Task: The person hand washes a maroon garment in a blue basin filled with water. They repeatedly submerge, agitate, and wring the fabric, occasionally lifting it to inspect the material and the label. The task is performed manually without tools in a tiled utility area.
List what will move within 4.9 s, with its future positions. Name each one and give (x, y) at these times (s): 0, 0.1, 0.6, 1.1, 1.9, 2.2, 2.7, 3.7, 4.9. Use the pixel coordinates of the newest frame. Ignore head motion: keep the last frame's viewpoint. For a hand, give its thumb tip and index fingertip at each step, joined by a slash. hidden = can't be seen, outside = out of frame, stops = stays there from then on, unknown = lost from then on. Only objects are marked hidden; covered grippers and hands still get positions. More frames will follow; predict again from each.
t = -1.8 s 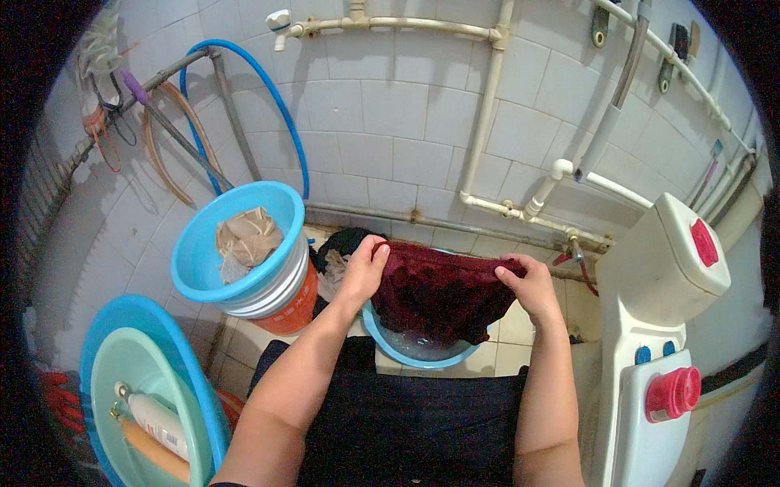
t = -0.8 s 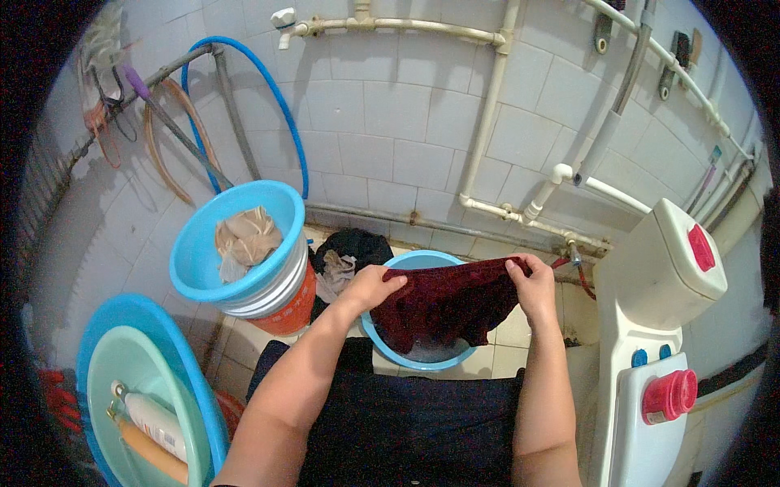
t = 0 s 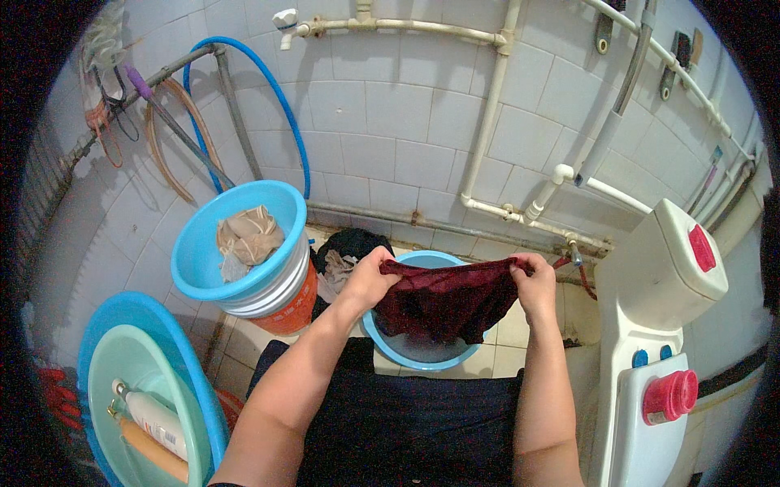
maroon garment: (445, 300) (444, 299) (445, 292) (428, 291) (416, 289) (419, 291) (426, 297) (422, 297) (402, 296)
left hand: (399, 276)/(395, 268) (401, 278)/(397, 269) (397, 255)/(402, 260) (419, 260)/(431, 257) (401, 255)/(410, 251) (401, 256)/(414, 248) (408, 261)/(404, 240) (410, 254)/(414, 252) (373, 231)/(388, 228)
right hand: (513, 268)/(513, 260) (514, 266)/(514, 258) (520, 257)/(521, 254) (443, 278)/(447, 268) (435, 297)/(437, 264) (437, 288)/(459, 251) (454, 276)/(456, 267) (448, 278)/(459, 270) (434, 304)/(432, 286)

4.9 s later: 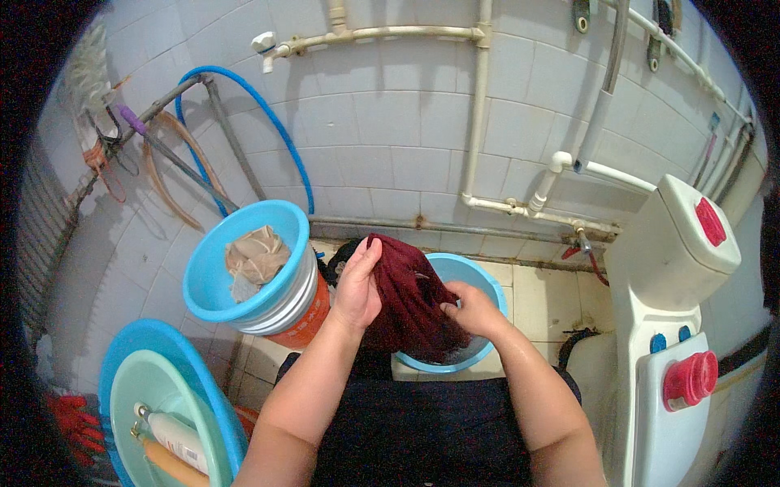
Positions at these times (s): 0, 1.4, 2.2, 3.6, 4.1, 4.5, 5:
maroon garment: (408, 302) (410, 299) (441, 318) (438, 306) (445, 321) (441, 311) (434, 239)
left hand: (372, 241)/(386, 236) (406, 265)/(422, 272) (449, 308)/(430, 272) (424, 333)/(432, 309) (433, 331)/(432, 319) (433, 281)/(434, 281) (405, 185)/(417, 184)
right hand: (442, 307)/(439, 290) (405, 308)/(404, 298) (448, 275)/(441, 276) (435, 341)/(435, 304) (442, 359)/(442, 334) (474, 345)/(459, 313) (462, 287)/(466, 267)

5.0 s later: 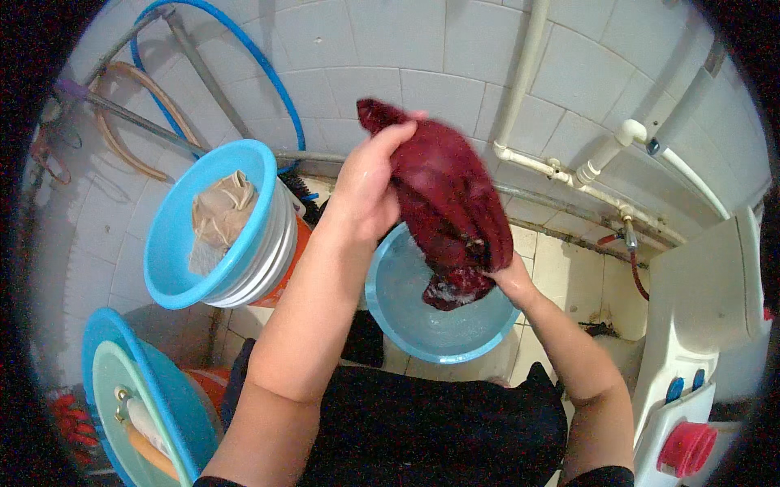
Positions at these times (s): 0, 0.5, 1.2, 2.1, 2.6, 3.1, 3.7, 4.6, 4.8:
maroon garment: (448, 205) (449, 285) (455, 290) (456, 278) (448, 295) (440, 276) (449, 287) (443, 299) (447, 304)
left hand: (409, 129)/(430, 128) (433, 294)/(437, 265) (432, 266)/(433, 270) (455, 273)/(454, 260) (439, 308)/(435, 283) (434, 254)/(450, 258) (441, 266)/(460, 265) (428, 308)/(431, 289) (436, 301)/(432, 290)
right hand: (476, 267)/(485, 238) (461, 311)/(464, 265) (469, 301)/(460, 288) (470, 303)/(478, 275) (467, 309)/(466, 286) (455, 310)/(443, 279) (450, 314)/(452, 286) (458, 321)/(454, 290) (463, 302)/(463, 292)

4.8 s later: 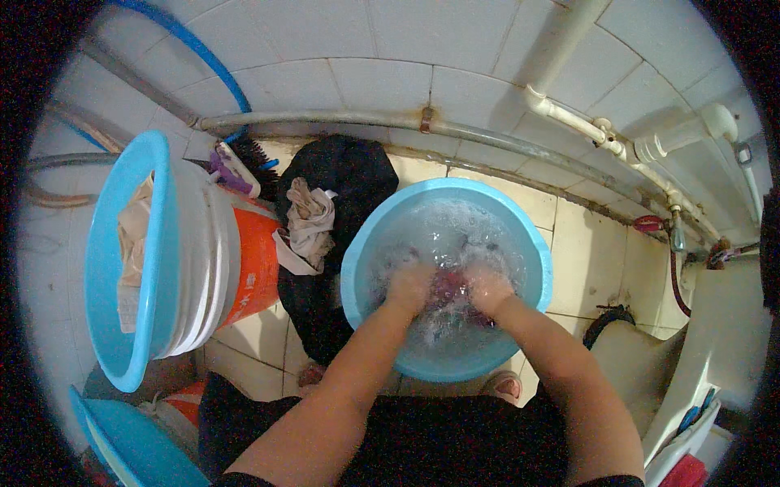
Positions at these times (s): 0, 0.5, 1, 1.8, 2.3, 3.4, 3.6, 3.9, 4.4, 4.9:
maroon garment: (448, 287) (458, 276) (451, 278) (479, 292) (467, 297) (465, 280) (465, 273) (440, 269) (443, 295) (460, 341)
left hand: (435, 284)/(430, 268) (440, 287)/(433, 259) (435, 292)/(435, 264) (478, 234)/(454, 221) (456, 262)/(448, 265) (455, 243)/(450, 243) (480, 276)/(468, 265) (436, 288)/(429, 251) (422, 276)/(418, 260) (461, 215)/(459, 176)
right hand: (469, 285)/(469, 271) (496, 298)/(506, 263) (464, 304)/(457, 274) (467, 329)/(495, 264) (490, 244)/(490, 247) (474, 267)/(476, 262) (482, 238)/(483, 241) (456, 292)/(476, 242) (480, 290)/(482, 267) (463, 361)/(495, 269)

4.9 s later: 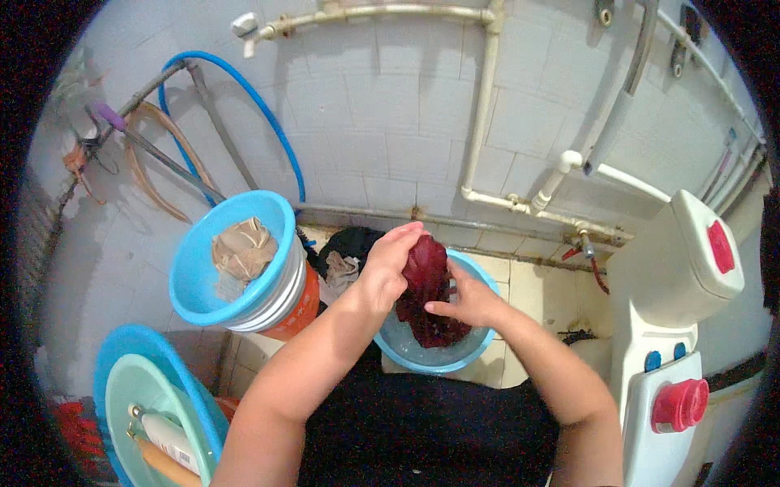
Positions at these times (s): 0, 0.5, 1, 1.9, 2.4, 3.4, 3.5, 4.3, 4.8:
maroon garment: (429, 292) (438, 302) (454, 301) (431, 324) (444, 322) (453, 309) (446, 308) (435, 310) (419, 314)
left hand: (420, 231)/(421, 224) (409, 251)/(412, 239) (442, 294)/(439, 265) (437, 282)/(441, 280) (434, 302)/(432, 293) (379, 261)/(387, 234) (378, 267)/(381, 237) (383, 280)/(393, 255) (366, 266)/(371, 249)
right hand: (432, 301)/(440, 259) (465, 274)/(461, 265) (489, 258)/(478, 249) (438, 301)/(452, 251) (455, 287)/(459, 280) (518, 266)/(519, 263) (510, 264)/(513, 261) (492, 266)/(497, 266) (484, 296)/(483, 283)

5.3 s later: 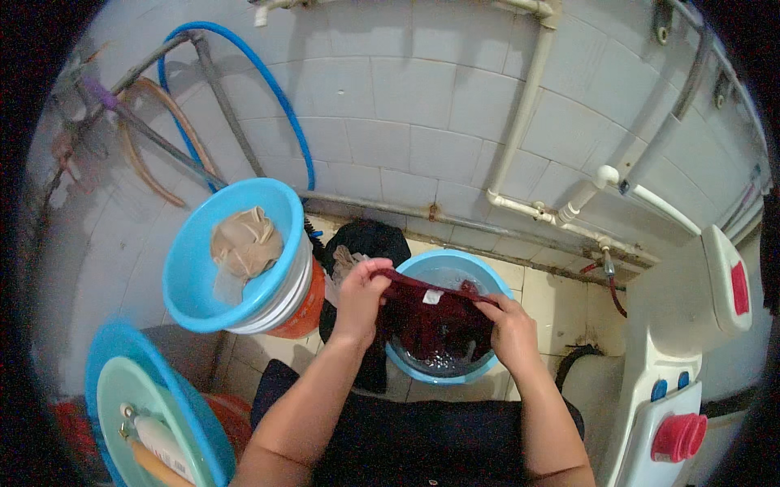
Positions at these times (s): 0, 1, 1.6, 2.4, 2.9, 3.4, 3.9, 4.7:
maroon garment: (435, 321) (434, 301) (441, 309) (445, 335) (449, 335) (454, 330) (450, 341) (436, 324)
left hand: (387, 275)/(388, 262) (408, 273)/(410, 259) (398, 282)/(404, 265) (381, 312)/(396, 301) (395, 271)/(406, 270) (416, 267)/(434, 279) (445, 282)/(463, 290) (399, 272)/(406, 271)
right hand: (499, 320)/(482, 304) (485, 301)/(472, 278) (513, 294)/(501, 272) (512, 313)/(520, 308) (507, 311)/(513, 288) (394, 339)/(409, 322) (471, 267)/(473, 281) (466, 296)/(469, 286)

